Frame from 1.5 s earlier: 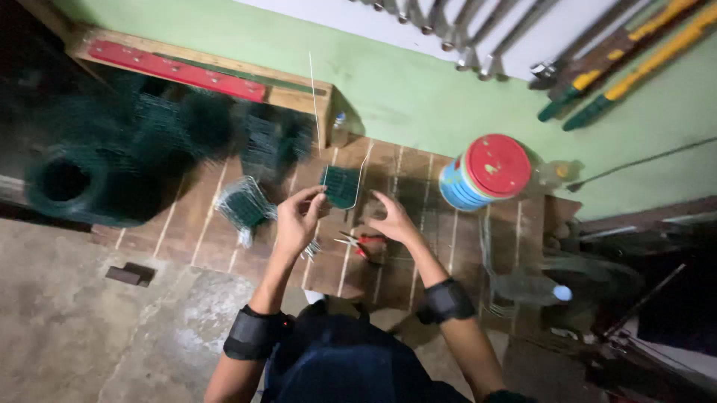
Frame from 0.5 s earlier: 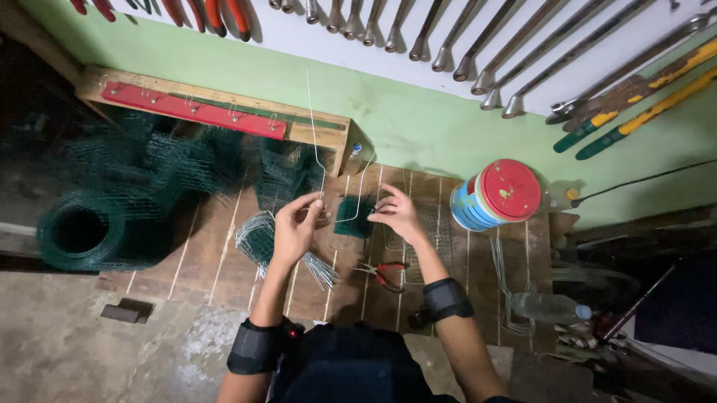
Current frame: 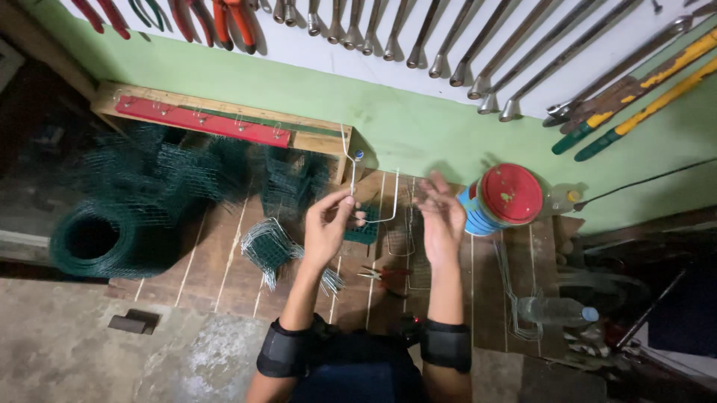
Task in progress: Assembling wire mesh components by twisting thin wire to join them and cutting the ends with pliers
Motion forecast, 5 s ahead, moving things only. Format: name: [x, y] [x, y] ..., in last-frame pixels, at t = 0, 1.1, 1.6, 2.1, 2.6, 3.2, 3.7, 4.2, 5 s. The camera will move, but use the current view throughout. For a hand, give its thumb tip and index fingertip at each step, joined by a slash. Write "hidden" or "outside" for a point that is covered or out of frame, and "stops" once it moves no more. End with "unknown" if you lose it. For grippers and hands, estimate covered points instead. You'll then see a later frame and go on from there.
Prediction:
bent silver wire frame: [358, 195] [364, 192] [361, 187] [356, 190] [346, 189] [342, 191] stops
small green mesh square: [417, 204] [377, 194] [372, 187] [365, 191] [355, 196] [350, 195] [353, 195] [350, 197] [349, 202]
left hand: [350, 201]/[355, 192] [342, 207]/[353, 184] [350, 203]/[342, 176] [338, 198]/[339, 187] [346, 205]/[321, 173] [353, 214]/[316, 167] [355, 215]/[342, 180] [356, 219]/[338, 181] [351, 225]/[337, 183]
right hand: [427, 204]/[434, 196] [390, 196]/[400, 198] [395, 188]/[403, 184] [384, 196]/[385, 185] [371, 202]/[376, 192] [371, 200]/[375, 193] [383, 192]/[380, 187] [383, 194]/[377, 190] [384, 205]/[379, 195]

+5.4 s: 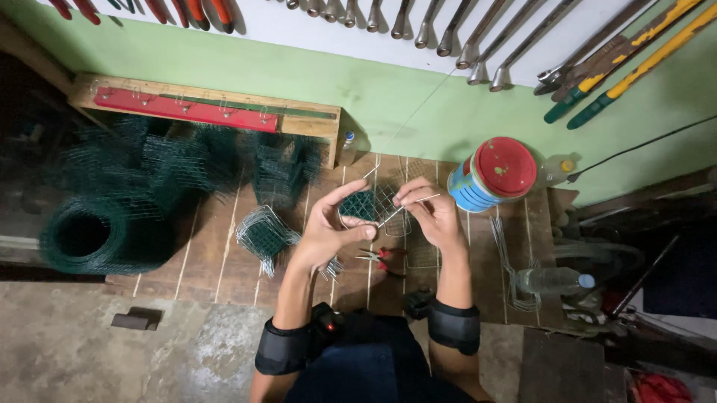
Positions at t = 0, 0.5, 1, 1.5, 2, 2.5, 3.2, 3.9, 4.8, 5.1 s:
bent silver wire frame: [373, 195] [373, 185] [376, 186] [362, 180] [363, 179] [369, 181] [378, 183] [379, 185] [383, 184] [376, 188]
red-handled needle-nose pliers: [381, 259] [381, 259] [381, 259] [381, 259] [381, 258] [398, 265] [427, 204] stops
left hand: [373, 232]/[365, 183] [378, 220]/[364, 179] [379, 215]/[370, 179] [371, 212]/[353, 173] [375, 212]/[358, 173] [377, 214]/[362, 175] [380, 219]/[365, 177] [379, 220]/[369, 183] [376, 216]/[370, 189] [376, 225]/[365, 182]
right hand: [404, 204]/[404, 201] [411, 195]/[417, 181] [410, 193]/[428, 175] [396, 211]/[395, 196] [376, 271]/[379, 259] [387, 266]/[388, 254] [418, 206]/[415, 204] [417, 205]/[417, 203] [414, 203]/[413, 212] [413, 209]/[413, 205]

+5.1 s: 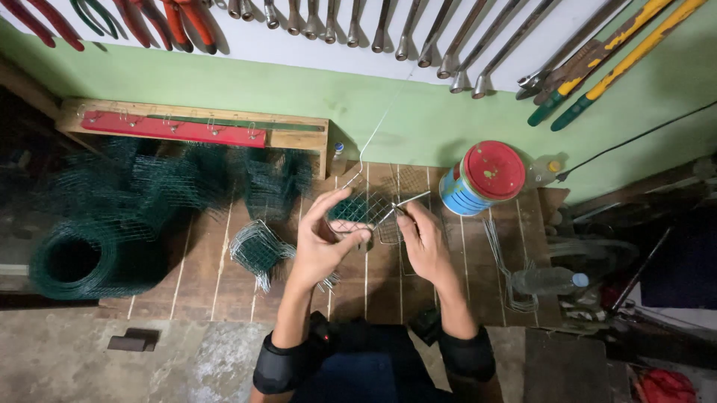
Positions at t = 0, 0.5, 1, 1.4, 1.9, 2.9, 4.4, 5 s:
bent silver wire frame: [362, 197] [370, 206] [360, 201] [366, 194] [375, 195] [364, 210] [386, 203] [417, 198]
small green mesh square: [363, 206] [370, 214] [362, 211] [366, 201] [371, 203] [363, 216] [393, 202] [432, 179]
red-handled needle-nose pliers: [401, 214] [402, 222] [399, 214] [396, 210] [394, 212] [395, 230] [447, 209] [510, 200]
left hand: [363, 233]/[350, 192] [358, 244]/[358, 197] [362, 238]/[350, 192] [358, 227]/[352, 198] [363, 227]/[362, 207] [359, 249]/[350, 199] [361, 214]/[363, 201] [417, 208]/[405, 192]
right hand: [400, 216]/[400, 212] [396, 223]/[400, 207] [396, 214]/[401, 206] [402, 213]/[394, 216] [400, 213]/[393, 222] [397, 231]/[397, 221] [422, 203]/[418, 208] [459, 197]/[460, 183]

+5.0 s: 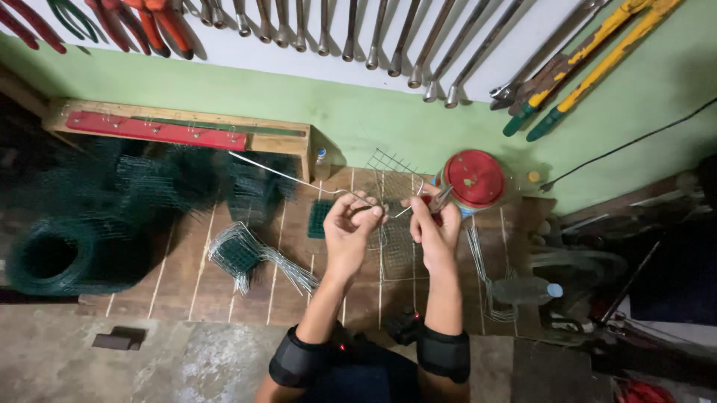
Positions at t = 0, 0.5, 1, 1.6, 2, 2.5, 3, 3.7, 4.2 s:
bent silver wire frame: [375, 201] [390, 210] [384, 218] [375, 221] [374, 220] [371, 214] [361, 210] [365, 211] [356, 207]
small green mesh square: [390, 182] [399, 191] [390, 198] [382, 202] [379, 201] [375, 195] [364, 192] [367, 192] [359, 192]
red-handled needle-nose pliers: [437, 201] [448, 195] [453, 194] [443, 197] [439, 199] [432, 196] [408, 233] [412, 231] [405, 218]
left hand: [375, 211]/[365, 195] [395, 218]/[384, 201] [393, 224]/[384, 208] [384, 227]/[375, 208] [382, 227]/[374, 206] [375, 222]/[366, 203] [365, 219]/[353, 201] [369, 221]/[357, 202] [359, 219]/[349, 205]
right hand: [416, 200]/[419, 186] [430, 192]/[429, 181] [433, 188]/[428, 183] [422, 191]/[419, 186] [418, 192]/[415, 183] [410, 194]/[415, 172] [381, 223]/[385, 213] [392, 216]/[401, 215] [376, 216]/[375, 215]

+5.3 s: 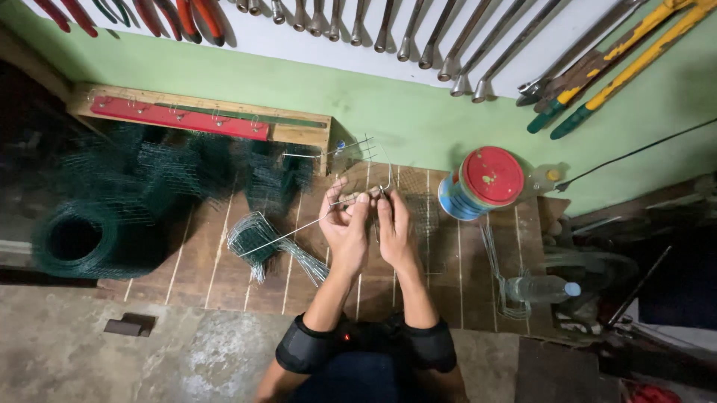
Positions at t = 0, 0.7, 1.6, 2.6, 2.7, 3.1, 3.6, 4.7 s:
bent silver wire frame: [354, 188] [353, 190] [355, 191] [364, 198] [366, 198] [364, 197] stops
small green mesh square: [355, 168] [360, 172] [365, 173] [376, 189] [376, 189] [374, 188] [369, 180] [371, 173]
red-handled needle-nose pliers: [383, 199] [385, 208] [390, 220] [388, 234] [390, 235] [388, 234] [382, 223] [404, 220]
left hand: [363, 198]/[346, 179] [364, 203]/[350, 181] [364, 204]/[350, 183] [373, 207]/[367, 198] [374, 207]/[368, 199] [374, 207]/[368, 198] [370, 205]/[359, 191] [367, 205]/[353, 182]
right hand: [381, 200]/[376, 198] [383, 203]/[379, 207] [394, 207]/[381, 204] [396, 214]/[380, 228] [399, 215]/[386, 228] [395, 214]/[380, 225] [388, 214]/[372, 214] [394, 215]/[393, 212]

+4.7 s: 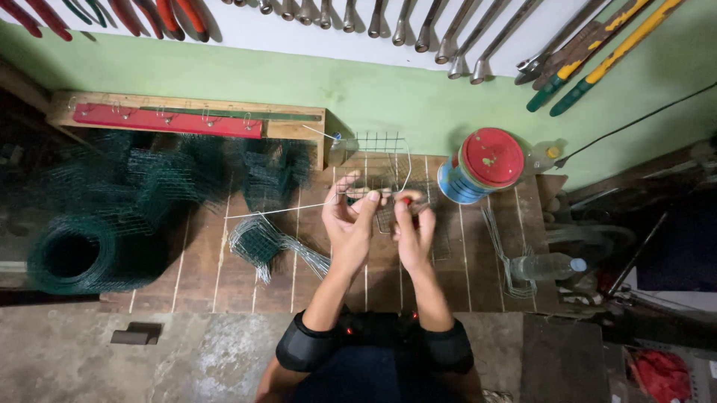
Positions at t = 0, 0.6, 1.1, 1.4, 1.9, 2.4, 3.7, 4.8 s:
bent silver wire frame: [366, 185] [380, 184] [390, 188] [400, 178] [406, 183] [417, 183] [396, 176] [407, 191]
small green mesh square: [374, 165] [386, 167] [399, 169] [411, 173] [411, 174] [417, 175] [398, 167] [392, 183]
red-handled needle-nose pliers: [410, 209] [433, 208] [455, 193] [463, 188] [453, 210] [465, 218] [433, 212] [448, 188]
left hand: [373, 197]/[357, 175] [390, 197]/[377, 179] [397, 195]/[388, 176] [404, 194]/[376, 159] [410, 204]/[396, 173] [427, 203]/[414, 178] [402, 197]/[393, 173] [367, 182]/[346, 153]
right hand: [400, 205]/[398, 202] [408, 198]/[408, 199] [434, 194]/[431, 174] [444, 180]/[447, 178] [436, 195]/[437, 192] [441, 205]/[448, 200] [412, 202]/[421, 194] [432, 178]/[430, 183]

